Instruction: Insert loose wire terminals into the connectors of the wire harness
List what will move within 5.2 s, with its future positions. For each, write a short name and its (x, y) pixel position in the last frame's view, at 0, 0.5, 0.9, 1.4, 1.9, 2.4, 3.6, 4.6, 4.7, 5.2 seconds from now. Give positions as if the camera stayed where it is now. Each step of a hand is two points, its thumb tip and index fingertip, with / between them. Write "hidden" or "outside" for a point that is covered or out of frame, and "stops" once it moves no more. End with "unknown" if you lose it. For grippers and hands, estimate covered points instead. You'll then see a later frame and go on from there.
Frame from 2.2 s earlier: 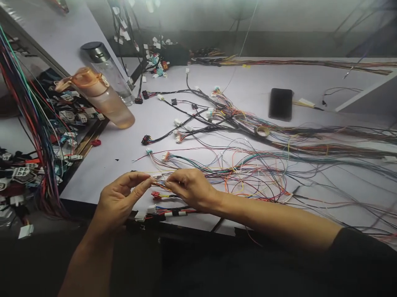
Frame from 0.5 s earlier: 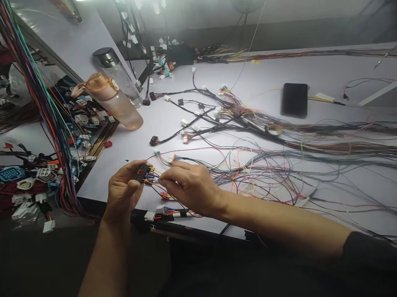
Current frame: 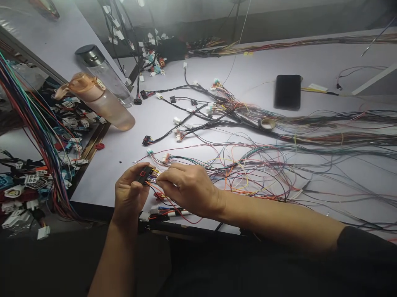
black connector with red tab: (145, 174) (154, 173) (157, 175) (158, 175) (160, 176) (157, 174) (141, 150) (164, 175) (166, 178) (167, 182)
thin loose wire with metal terminal: (156, 180) (161, 177) (163, 178) (164, 178) (166, 179) hidden (154, 150) (177, 181) (179, 183) (180, 186)
left hand: (138, 184)/(145, 165) (151, 183)/(153, 166) (155, 184)/(155, 167) (155, 183)/(156, 168) (159, 184)/(158, 169) (158, 179)/(155, 168) (138, 153)/(138, 148) (157, 186)/(164, 167) (159, 189)/(165, 169) (161, 193)/(166, 172)
right hand: (160, 179)/(161, 182) (164, 178)/(166, 181) (166, 179)/(168, 182) (168, 180)/(170, 184) (167, 180)/(171, 184) (165, 178)/(164, 176) (157, 150)/(156, 152) (183, 178)/(181, 184) (185, 180)/(183, 186) (186, 183)/(184, 188)

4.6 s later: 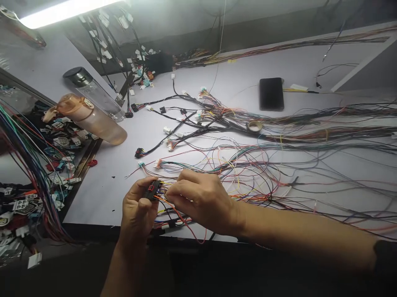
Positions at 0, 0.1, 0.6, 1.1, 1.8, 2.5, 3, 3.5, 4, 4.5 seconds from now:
black connector with red tab: (153, 190) (154, 193) (155, 196) (161, 198) (169, 202) (165, 204) (167, 207) (166, 205) (168, 205) (169, 206)
thin loose wire with metal terminal: (164, 195) (166, 197) (167, 200) (170, 201) (177, 204) (183, 202) (185, 201) (181, 205) (180, 209) (181, 209)
left hand: (144, 202)/(153, 181) (146, 206)/(154, 183) (147, 210)/(155, 186) (161, 209)/(158, 188) (167, 213)/(165, 191) (167, 215)/(161, 195) (167, 219)/(161, 197) (165, 216)/(163, 195) (161, 217)/(167, 196) (164, 218)/(169, 197)
right hand: (169, 192)/(170, 198) (171, 194)/(171, 200) (172, 197)/(173, 202) (173, 202)/(174, 205) (179, 205)/(178, 205) (187, 204)/(186, 207) (189, 200)/(190, 209) (186, 205)/(190, 211) (184, 209)/(188, 215) (188, 207)/(190, 214)

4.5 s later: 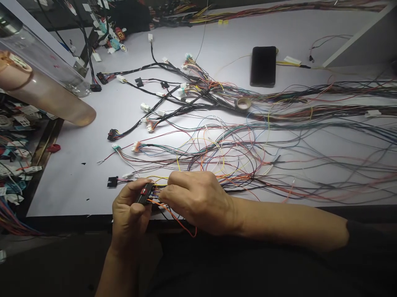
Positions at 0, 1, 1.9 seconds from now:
black connector with red tab: (145, 194) (156, 204) (162, 205)
thin loose wire with metal terminal: (158, 196) (166, 204) (171, 205)
left hand: (137, 208)/(146, 183) (161, 216)/(153, 192) (168, 217)/(158, 193)
right hand: (165, 194)/(168, 200) (169, 205)/(170, 206) (175, 207)/(175, 208)

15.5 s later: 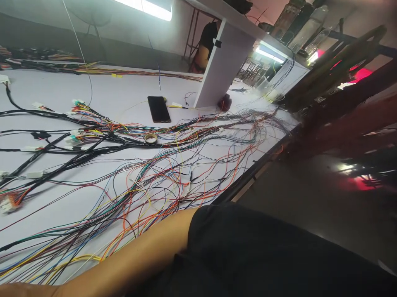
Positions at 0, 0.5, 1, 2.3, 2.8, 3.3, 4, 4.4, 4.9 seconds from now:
thin loose wire with metal terminal: hidden hidden (57, 222) outside outside outside outside outside outside

